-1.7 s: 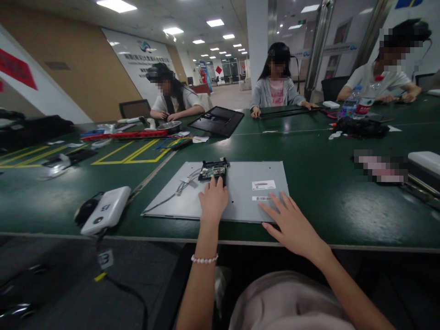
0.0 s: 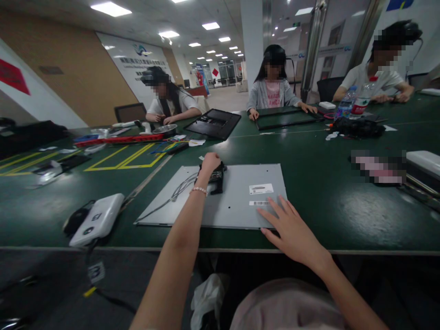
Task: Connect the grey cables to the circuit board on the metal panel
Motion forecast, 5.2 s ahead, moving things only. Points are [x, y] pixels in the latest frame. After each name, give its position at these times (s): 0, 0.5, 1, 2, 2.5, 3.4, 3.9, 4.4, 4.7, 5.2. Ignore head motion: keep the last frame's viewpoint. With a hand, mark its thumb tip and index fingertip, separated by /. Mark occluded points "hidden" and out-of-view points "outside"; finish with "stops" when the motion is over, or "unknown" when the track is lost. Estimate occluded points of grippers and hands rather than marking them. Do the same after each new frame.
grey metal panel: [219, 197] [219, 197] [219, 197] [223, 199] [236, 201] [257, 204] [266, 203] [274, 201] [277, 200] [280, 199]
right hand: [265, 231]/[259, 212] [264, 231]/[259, 212] [265, 231]/[260, 212] [274, 228]/[268, 207] unknown

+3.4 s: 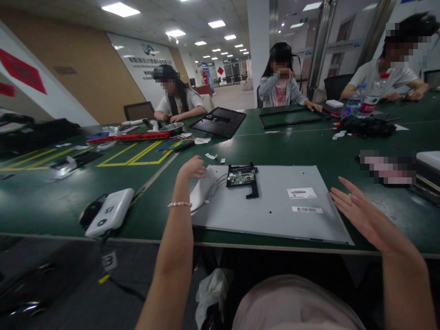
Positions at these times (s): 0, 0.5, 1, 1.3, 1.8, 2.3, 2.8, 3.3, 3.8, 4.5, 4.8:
grey metal panel: [263, 201] [271, 201] [279, 199] [283, 198] stops
circuit board in black bracket: [242, 177] [242, 177] [242, 177] [242, 177] [242, 177] [242, 177] [242, 177] [242, 177] [242, 177] [271, 178] [279, 185]
left hand: [207, 163]/[203, 159] [214, 163]/[209, 156] [219, 162]/[211, 154] [224, 164]/[215, 154] [228, 165]/[220, 153] unknown
right hand: [349, 195]/[342, 181] [360, 194]/[354, 181] [356, 189]/[357, 177] [352, 189]/[360, 176] [347, 192]/[354, 174] [346, 193]/[353, 175] [346, 193]/[352, 175] [344, 194]/[350, 176] [344, 195]/[349, 176] [342, 196]/[346, 178] [342, 196]/[344, 179]

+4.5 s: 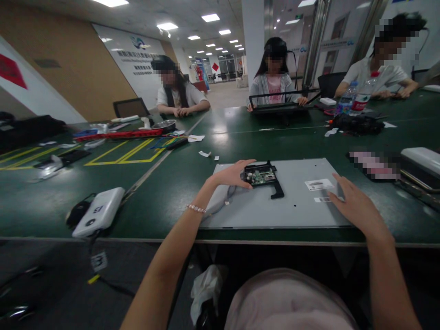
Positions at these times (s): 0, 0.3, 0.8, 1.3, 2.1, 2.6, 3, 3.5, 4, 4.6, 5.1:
circuit board in black bracket: [261, 176] [269, 182] stops
left hand: [251, 189]/[256, 160] [255, 196]/[264, 163] [257, 198]/[267, 167] [232, 163]/[233, 155] [220, 164]/[222, 162] [220, 164]/[221, 164] [219, 164]/[221, 163] [227, 157]/[232, 154] [260, 167]/[267, 165] [260, 170]/[263, 170] [251, 159]/[256, 157]
right hand: [330, 192]/[334, 175] [330, 193]/[332, 176] [330, 193]/[331, 178] [329, 195]/[330, 180] [329, 196]/[327, 185] stops

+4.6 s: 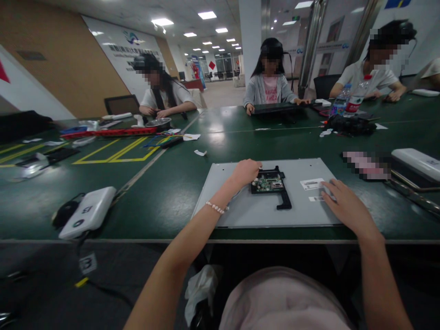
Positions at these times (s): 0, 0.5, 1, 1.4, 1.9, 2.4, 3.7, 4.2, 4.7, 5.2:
white tape strip: [200, 153] [200, 153] [198, 153] [199, 154] [230, 130] hidden [284, 195] [283, 196] [290, 194] [290, 194]
left hand: [256, 170]/[259, 170] [247, 159]/[252, 157] [212, 161]/[211, 158] [211, 161]/[208, 157] [229, 140]/[234, 133] [285, 201]/[294, 185] [288, 208]/[290, 197] [288, 210]/[291, 198] [288, 211]/[290, 195] [287, 211]/[287, 192]
right hand: [323, 195]/[321, 184] [323, 195]/[321, 184] [323, 196]/[321, 185] [322, 197]/[321, 185] [323, 196]/[320, 185] [323, 195]/[320, 184] [298, 212]/[289, 198] [296, 212]/[288, 200] [348, 203]/[348, 191] [341, 206]/[341, 194]

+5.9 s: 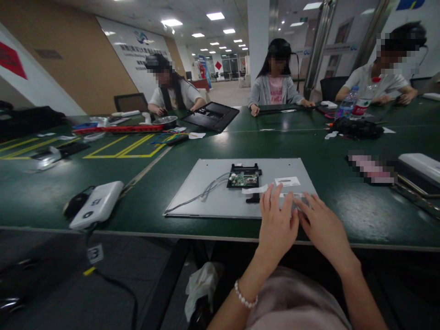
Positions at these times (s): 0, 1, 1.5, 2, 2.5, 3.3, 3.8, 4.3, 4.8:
grey metal panel: [244, 189] [216, 185] stops
circuit board in black bracket: [244, 178] [244, 178] [217, 174] [206, 165] stops
grey cables: [204, 192] [204, 192] [204, 192] [204, 192] [204, 192] [204, 192] [181, 170] [182, 169] [185, 170]
left hand: [292, 212]/[294, 196] [272, 211]/[284, 194] [228, 197]/[230, 180] [215, 181]/[211, 170] [213, 176]/[209, 173] [194, 153]/[196, 149] [178, 163]/[172, 160] [179, 166]/[175, 165] [177, 167]/[174, 166]
right hand: [300, 214]/[294, 201] [275, 215]/[256, 202] [264, 219]/[258, 203] [263, 220]/[258, 203] [264, 220]/[258, 204] [264, 219]/[258, 203] [269, 220]/[260, 207] [269, 217]/[261, 203] [272, 201]/[270, 188]

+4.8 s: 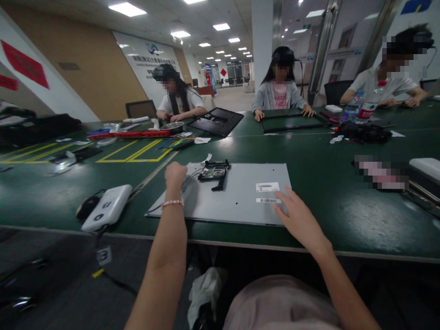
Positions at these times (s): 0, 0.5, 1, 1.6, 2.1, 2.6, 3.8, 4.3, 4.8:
grey metal panel: [226, 192] [226, 192] [226, 192] [226, 192] [227, 196] [244, 196] [280, 201] stops
circuit board in black bracket: [214, 171] [214, 171] [214, 171] [214, 171] [214, 171] [214, 171] [214, 171] [214, 171] [256, 177]
grey cables: [192, 175] [190, 184] stops
left hand: [183, 171]/[181, 170] [200, 160]/[200, 157] [217, 162]/[222, 160] [195, 158]/[194, 154] [190, 170]/[190, 170] [195, 172]/[196, 170] [236, 176]/[230, 171] [240, 176]/[231, 165] [252, 189]/[252, 162]
right hand: [277, 206]/[274, 193] [276, 211]/[274, 198] [276, 212]/[274, 199] [276, 211]/[275, 199] [285, 211]/[278, 195] [297, 177]/[293, 165] [317, 179]/[317, 171] unknown

